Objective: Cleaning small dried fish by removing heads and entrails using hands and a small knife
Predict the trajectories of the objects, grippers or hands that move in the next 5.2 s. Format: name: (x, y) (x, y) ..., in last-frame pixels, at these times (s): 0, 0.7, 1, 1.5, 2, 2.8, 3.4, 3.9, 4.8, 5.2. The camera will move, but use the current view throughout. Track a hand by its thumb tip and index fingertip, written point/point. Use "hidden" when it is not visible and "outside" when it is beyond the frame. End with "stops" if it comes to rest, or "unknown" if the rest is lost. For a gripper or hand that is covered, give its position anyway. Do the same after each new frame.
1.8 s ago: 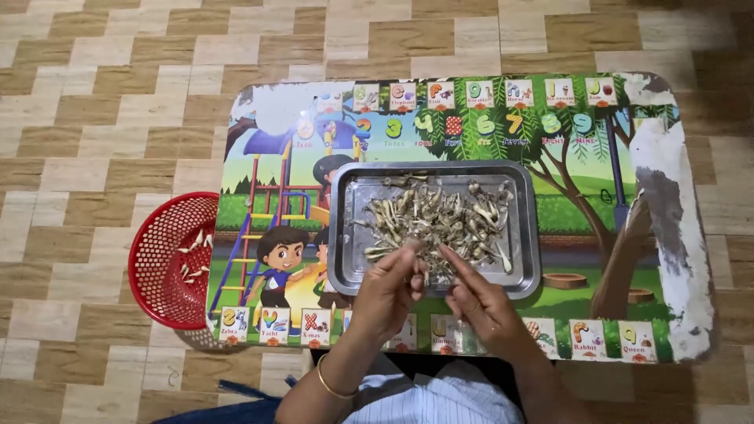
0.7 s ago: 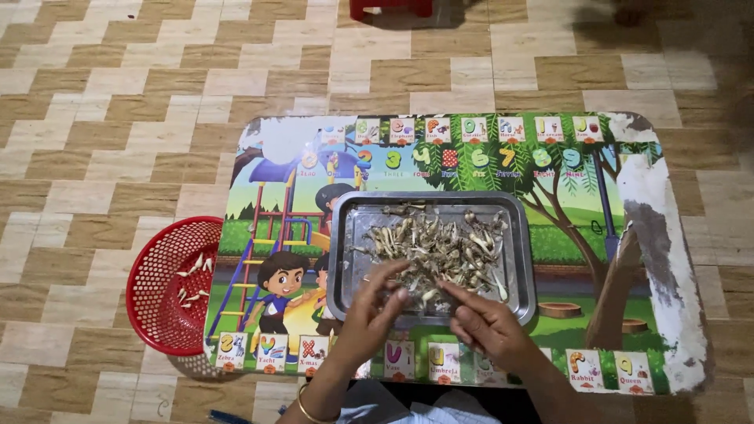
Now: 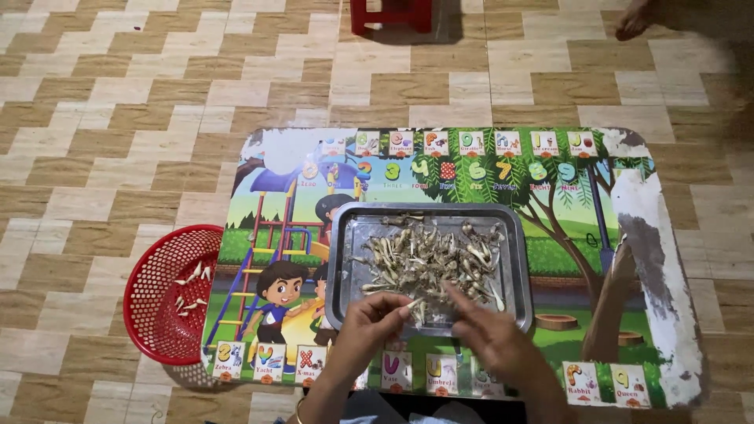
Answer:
small knife with yellow handle: (462, 312) (448, 319) (459, 319) (496, 306) (469, 315) (462, 318) (486, 321) (448, 328) (454, 334) (454, 330)
slender pale shallot-like piece: (413, 305) (410, 303) (415, 305) (423, 308) (419, 304) (428, 310) (417, 304) (422, 308) (434, 315) (430, 313)
left hand: (407, 313)/(413, 307) (397, 301)/(411, 290) (390, 288)/(389, 314) (411, 315)/(418, 305) (409, 313)/(415, 300) (420, 322)/(420, 315) (411, 315)/(411, 298) (417, 320)/(412, 293) (422, 326)/(427, 316) (428, 323)/(426, 314)
right hand: (457, 324)/(445, 287) (452, 335)/(432, 306) (459, 331)/(441, 301) (500, 315)/(488, 280) (460, 326)/(453, 287) (464, 321)/(441, 299) (482, 317)/(465, 287) (445, 340)/(430, 305) stops

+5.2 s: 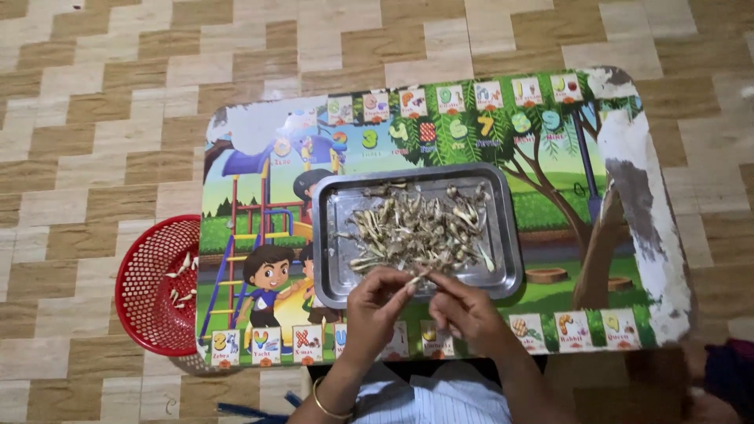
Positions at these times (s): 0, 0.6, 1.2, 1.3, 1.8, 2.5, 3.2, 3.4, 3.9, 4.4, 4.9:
small knife with yellow handle: (443, 293) (456, 297) (444, 295) (447, 294) (453, 291) (454, 284) (447, 289) (445, 293) (462, 289) (470, 278) (447, 292)
slender pale shallot-like piece: (416, 280) (410, 274) (394, 274) (385, 272) (417, 280) (403, 273) (405, 277) (409, 281) (413, 275) (405, 276) (414, 275)
left hand: (414, 290)/(412, 282) (404, 283)/(404, 275) (393, 276)/(397, 291) (385, 274)/(387, 288) (409, 290)/(417, 283) (398, 285)/(400, 278) (404, 286)/(403, 277) (407, 290)/(407, 282) (407, 285)/(410, 281) (404, 283)/(407, 280) (409, 288)/(410, 283)
right hand: (438, 301)/(422, 270) (458, 285)/(439, 253) (449, 297)/(424, 275) (452, 294)/(428, 272) (452, 284)/(425, 263) (448, 290)/(433, 255) (450, 291)/(432, 263) (448, 295)/(430, 269) (457, 286)/(438, 256) (473, 276)/(458, 242) (438, 296)/(425, 257)

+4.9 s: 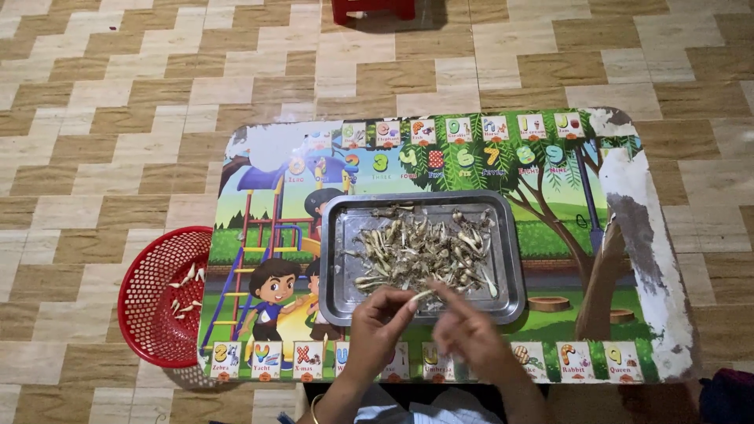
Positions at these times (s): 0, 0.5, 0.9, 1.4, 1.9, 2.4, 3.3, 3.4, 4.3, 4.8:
small knife with yellow handle: (452, 313) (449, 312) (446, 309) (467, 300) (468, 301) (451, 361) (431, 373) (431, 373) (479, 312) (458, 316)
slender pale shallot-like piece: (421, 296) (419, 297) (419, 290) (414, 291) (409, 302) (401, 353) (390, 350) (390, 348) hidden hidden
left hand: (415, 307)/(417, 303) (411, 306)/(417, 300) (413, 299)/(417, 290) (408, 302)/(416, 285) (405, 310)/(411, 301) (395, 368)/(397, 343) (400, 372)/(400, 350) (396, 369)/(399, 351) (145, 316)/(143, 305) (373, 302)/(375, 288)
right hand: (444, 317)/(432, 279) (450, 312)/(433, 282) (438, 316)/(425, 277) (467, 297)/(454, 264) (467, 304)/(454, 270) (467, 381)/(435, 338) (457, 393)/(418, 351) (466, 401)/(424, 354) (478, 321)/(471, 285) (469, 330)/(446, 289)

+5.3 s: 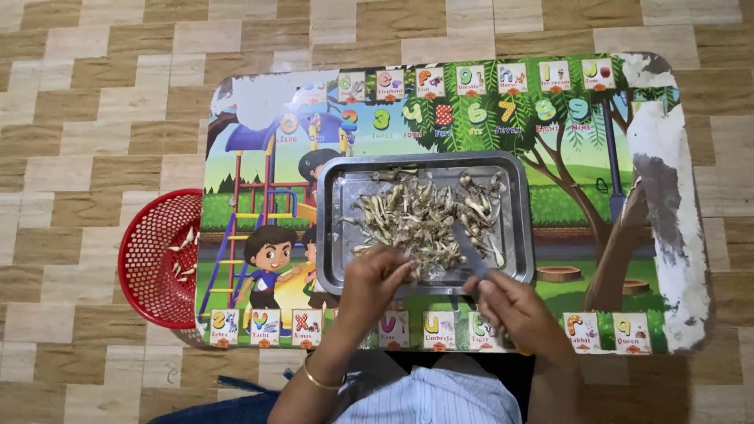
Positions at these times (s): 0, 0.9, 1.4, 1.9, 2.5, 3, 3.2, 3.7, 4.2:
small knife with yellow handle: (484, 276) (482, 276) (479, 284) (486, 290) (547, 307) (474, 260) (476, 261) (459, 251) (466, 244)
left hand: (412, 267)/(408, 268) (356, 230)/(360, 209) (361, 222)/(368, 210) (394, 221)/(383, 214) (371, 200)/(373, 200) (370, 206)/(364, 204) (374, 230)/(380, 223) (414, 272)/(422, 268) (415, 258)/(423, 237)
right hand: (486, 286)/(464, 289) (479, 291)/(461, 284) (473, 297)/(458, 290) (482, 307)/(465, 299) (539, 328)/(520, 314) (464, 277)/(456, 276) (467, 275)/(455, 267) (439, 268)/(432, 262) (462, 251)/(449, 211)

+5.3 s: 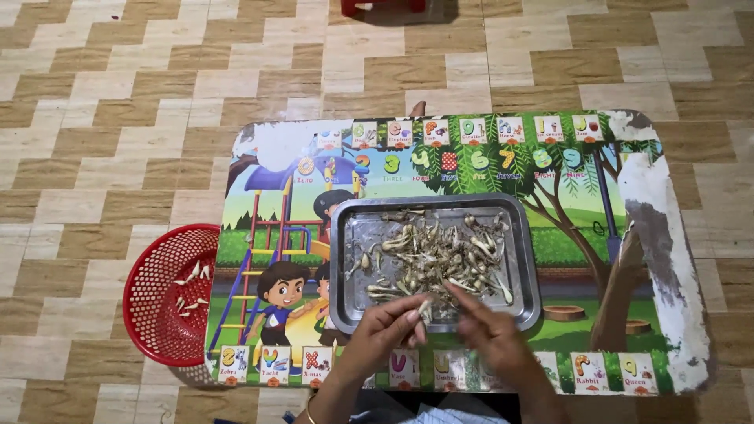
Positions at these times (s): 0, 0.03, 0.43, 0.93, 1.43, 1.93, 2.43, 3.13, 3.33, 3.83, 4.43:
small knife with yellow handle: (465, 309) (456, 312) (444, 321) (464, 309) (443, 320) (458, 311) (461, 307) (460, 311) (439, 317) (466, 316) (457, 313)
right hand: (460, 324)/(447, 287) (452, 328)/(444, 283) (442, 330)/(438, 284) (473, 308)/(450, 283) (444, 325)/(438, 283) (455, 318)/(439, 291) (459, 313)/(444, 281) (459, 322)/(443, 287) (440, 329)/(429, 296) (452, 319)/(450, 274) (454, 319)/(438, 288)

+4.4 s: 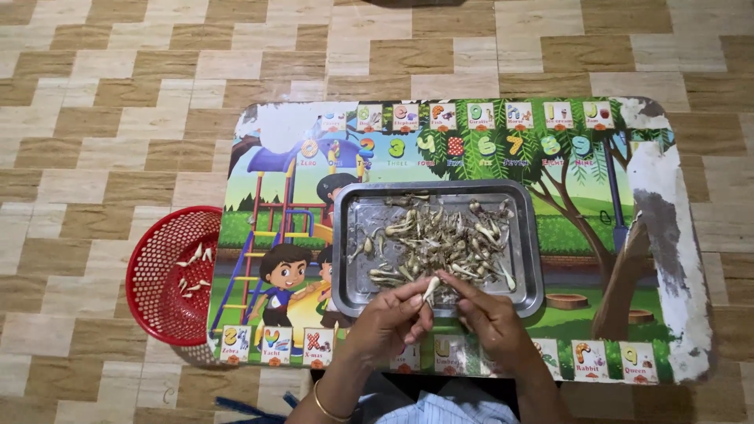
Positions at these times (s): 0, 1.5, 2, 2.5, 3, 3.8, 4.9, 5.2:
small knife with yellow handle: (463, 299) (468, 295) (454, 313) (475, 302) (454, 320) (453, 314) (461, 299) (450, 302)
left hand: (417, 300)/(438, 278) (427, 298)/(430, 275) (426, 303)/(438, 279) (422, 293)/(433, 274) (418, 294)/(431, 281) (418, 297)/(424, 286) (422, 309)/(433, 290) (424, 305)/(431, 303)
right hand: (460, 305)/(444, 274) (459, 305)/(452, 267) (454, 323)/(436, 288) (473, 308)/(458, 274) (449, 337)/(436, 292) (460, 330)/(442, 300) (457, 305)/(444, 273) (447, 309)/(435, 277)

